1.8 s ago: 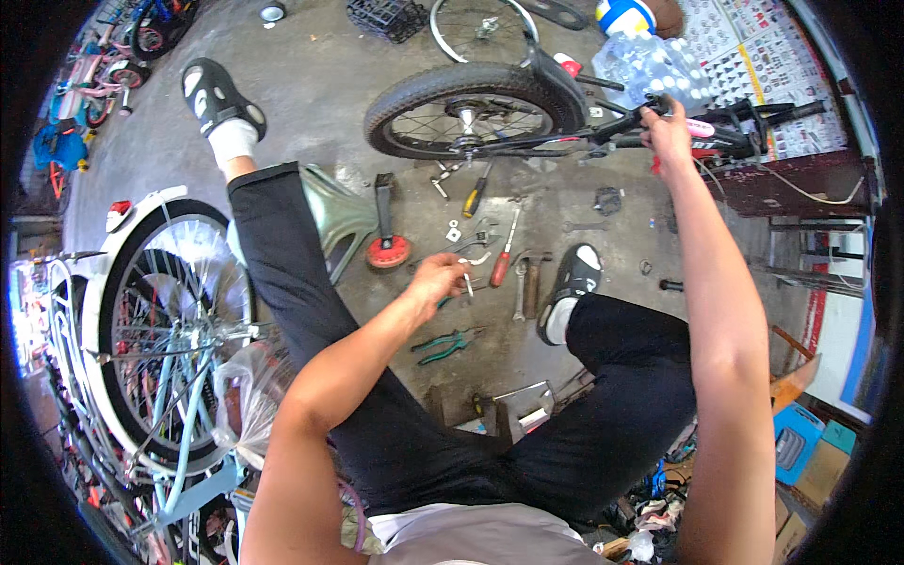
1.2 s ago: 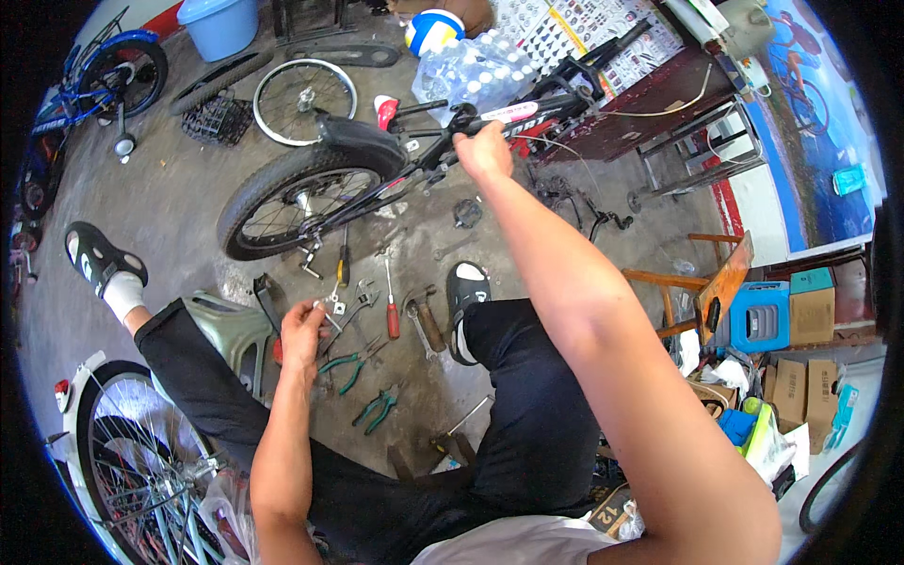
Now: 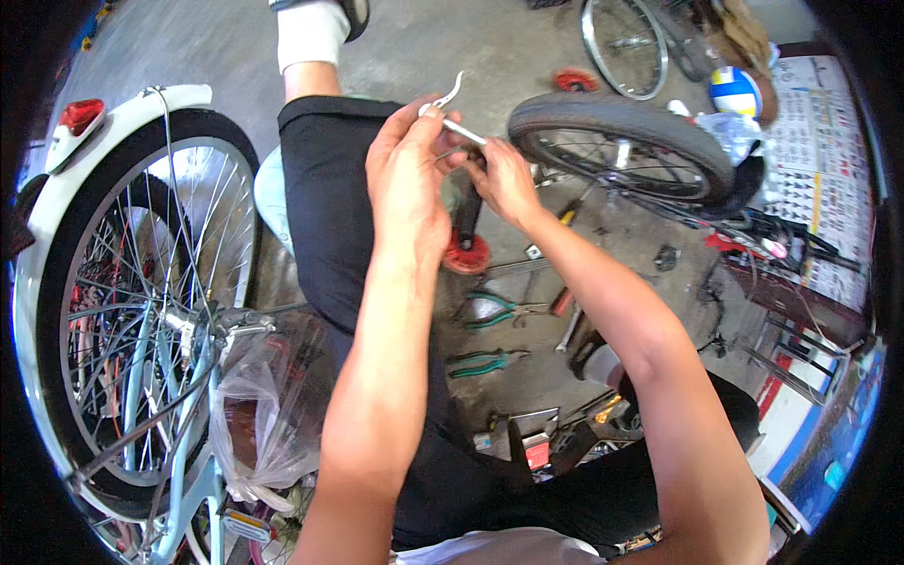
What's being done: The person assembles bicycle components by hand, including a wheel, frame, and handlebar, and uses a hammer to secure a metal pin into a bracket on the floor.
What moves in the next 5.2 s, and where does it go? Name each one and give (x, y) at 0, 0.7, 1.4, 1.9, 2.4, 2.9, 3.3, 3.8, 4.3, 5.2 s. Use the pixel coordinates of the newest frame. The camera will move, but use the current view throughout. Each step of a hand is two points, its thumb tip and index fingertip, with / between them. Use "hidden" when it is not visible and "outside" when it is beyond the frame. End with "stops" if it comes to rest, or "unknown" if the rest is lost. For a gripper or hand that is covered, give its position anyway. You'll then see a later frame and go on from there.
silver quick-release lever with bolt: (444, 114) (529, 179) (819, 419) (746, 408) (740, 388) (732, 400) (740, 388) (746, 394) stops
round metal disc with raised hub: hidden hidden hidden hidden (638, 415) (715, 412) (728, 405) (734, 410) stops
small silver nut: hidden (782, 419) hidden hidden hidden hidden (722, 427) (735, 419) stops
left hand: (432, 111)/(436, 100) (526, 187)/(527, 180) (836, 414)/(835, 406) (750, 414)/(746, 402) (745, 390)/(741, 383) (731, 410)/(721, 404) (740, 394)/(730, 393) (745, 398)/(736, 399) stops
right hand: (468, 167)/(473, 151) (781, 425)/(780, 416) (624, 441)/(625, 436) (611, 413)/(609, 412) (637, 422)/(637, 420) (709, 422)/(708, 415) (722, 431)/(723, 422) (729, 422)/(737, 420) stops

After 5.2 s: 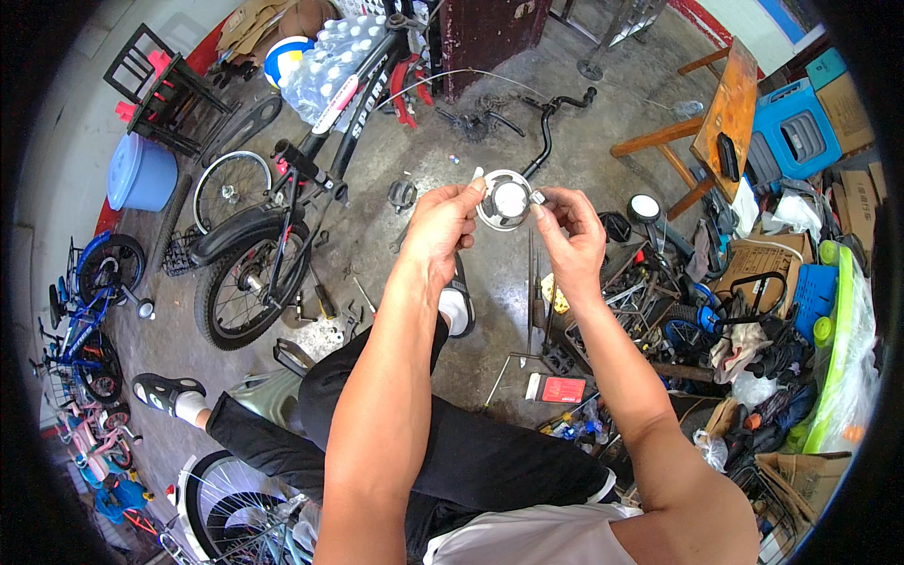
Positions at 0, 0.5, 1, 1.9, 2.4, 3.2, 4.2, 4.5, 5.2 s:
silver quick-release lever with bolt: (477, 178) (470, 223) (472, 228) (474, 223) (475, 164) (457, 163) (461, 191) (482, 205) (482, 200)
round metal disc with raised hub: (504, 199) (510, 189) (507, 190) (509, 188) (512, 185) (498, 182) (529, 194) (520, 204) (511, 218)
small silver nut: (537, 198) (538, 184) (529, 177) (538, 175) (536, 170) (556, 246) hidden hidden hidden
left hand: (485, 178)/(479, 199) (476, 183)/(481, 182) (477, 184)/(484, 193) (479, 183)/(484, 188) (487, 168)/(495, 186) (473, 167)/(475, 187) (465, 176)/(475, 186) (468, 173)/(496, 180) (480, 172)/(499, 177)
right hand: (534, 211)/(541, 195) (537, 199)/(544, 177) (531, 188)/(528, 165) (534, 187)/(539, 171) (540, 187)/(542, 162) (562, 249)/(553, 250) (556, 193)/(538, 191) (546, 203)/(533, 201) (541, 215)/(524, 214)

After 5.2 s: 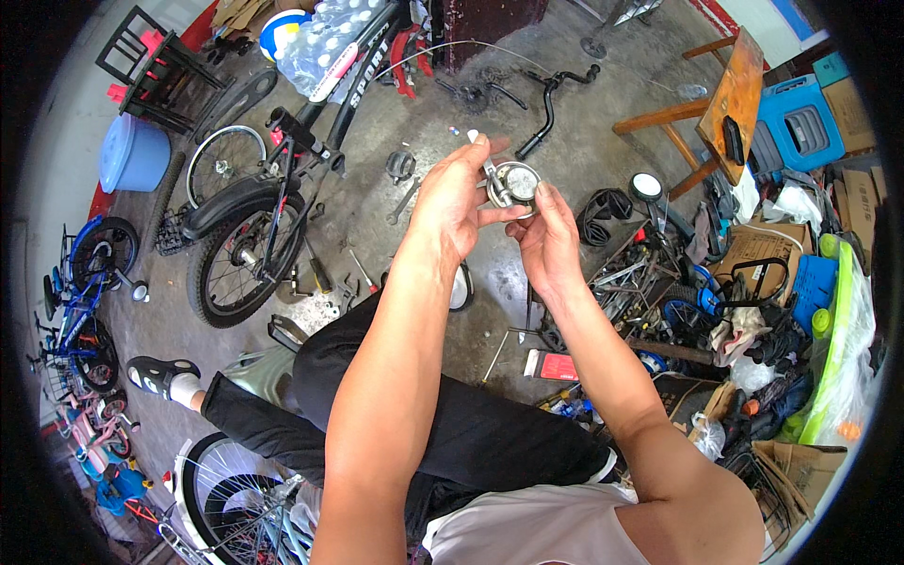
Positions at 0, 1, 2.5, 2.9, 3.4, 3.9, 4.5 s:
silver quick-release lever with bolt: (487, 167) (475, 145) (511, 165) (525, 156) (516, 163) (529, 155) (515, 143)
round metal disc with raised hub: (516, 186) (533, 175) (526, 166) (533, 161) (530, 159) (531, 150) (523, 178)
left hand: (486, 138)/(504, 144) (503, 159)/(497, 160) (505, 167)/(486, 139) (471, 152)/(458, 163) (513, 178)/(482, 174) (513, 169)/(495, 173) (496, 157)/(479, 159)
right hand: (548, 185)/(529, 184) (552, 176)/(545, 174) (550, 166)/(536, 166) (556, 162)/(546, 162) (554, 161)/(543, 160) (551, 155)/(539, 155) (549, 172)/(539, 176)

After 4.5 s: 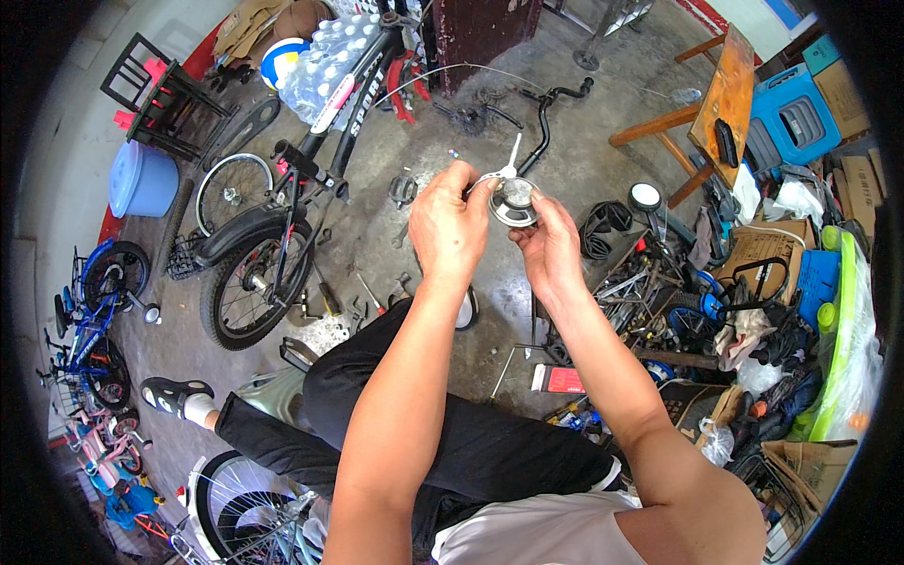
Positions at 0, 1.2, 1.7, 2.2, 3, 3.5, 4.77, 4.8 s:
silver quick-release lever with bolt: (506, 168) (494, 163) (465, 127) (452, 133) hidden hidden (392, 119) (392, 118)
round metal disc with raised hub: (516, 201) (503, 177) (503, 193) (527, 275) (504, 281) stops
left hand: (488, 182)/(472, 185) (473, 167)/(470, 172) (444, 138)/(448, 149) (437, 139)/(439, 149) unknown
right hand: (540, 193)/(531, 198) (526, 176)/(513, 177) (530, 187)/(521, 186) (535, 266)/(531, 270) (529, 296)/(526, 293) (514, 315)/(522, 310) (496, 276)/(504, 262) (496, 280)/(504, 267)

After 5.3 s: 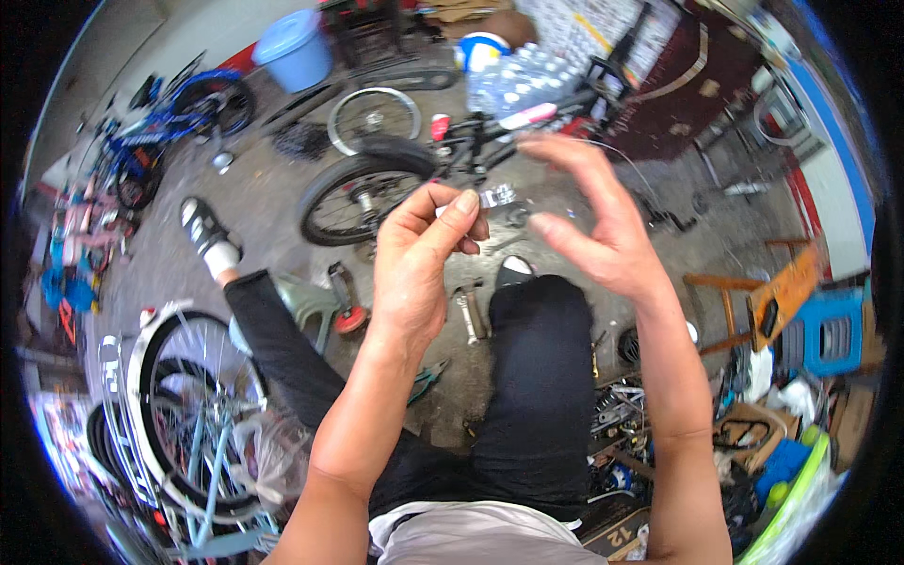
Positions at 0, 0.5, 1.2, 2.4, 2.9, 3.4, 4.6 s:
silver quick-release lever with bolt: (492, 198) (407, 256) (403, 274) (410, 278) (406, 275) (410, 278) (420, 325)
thin metal pin: hidden hidden hidden hidden (416, 268) (420, 275) (577, 190)
left hand: (466, 195)/(475, 209) (389, 253)/(393, 255) (397, 280)/(397, 264) (405, 285)/(401, 269) (401, 286)/(396, 275) (408, 292)/(400, 284) (418, 324)/(409, 322)
right hand: (540, 221)/(536, 153) (426, 277)/(430, 272) (413, 274)/(419, 289) (421, 277)/(431, 288) (416, 272)/(412, 259) (423, 282)/(425, 272) (583, 203)/(579, 200)

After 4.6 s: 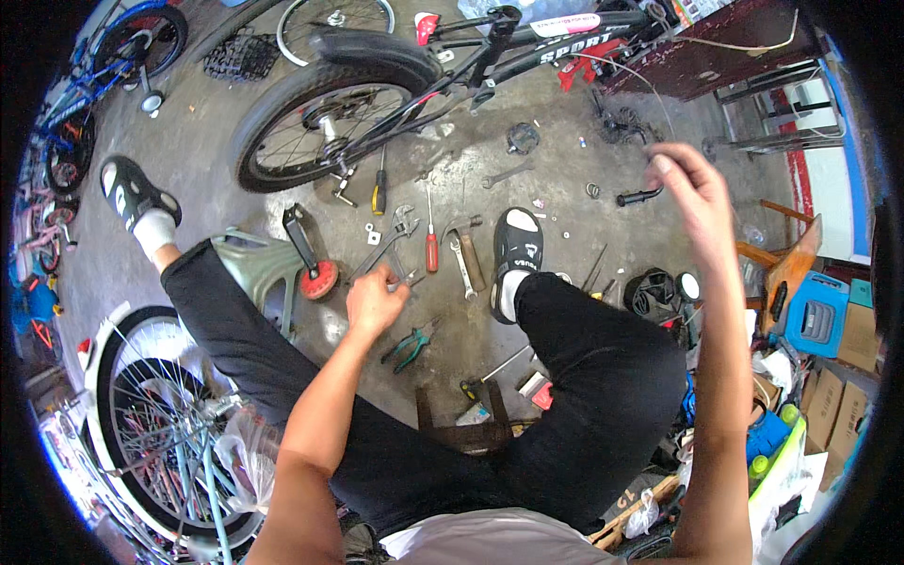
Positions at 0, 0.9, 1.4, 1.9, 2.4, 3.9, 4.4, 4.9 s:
thin metal pin: (648, 143) (573, 243) (577, 265) hidden hidden hidden hidden hidden
left hand: (403, 285)/(390, 281) (476, 197)/(468, 193) (449, 283)/(442, 282) (440, 311)/(428, 314) (413, 331)/(405, 331) (658, 351)/(655, 332) (665, 362)/(665, 344) (666, 365)/(667, 346)
right hand: (658, 164)/(646, 155) (578, 242)/(572, 239) (579, 267)/(576, 263) (556, 330)/(558, 325) (548, 361)/(550, 353) (584, 370)/(595, 351) (592, 387)/(602, 370) (593, 376)/(601, 367)

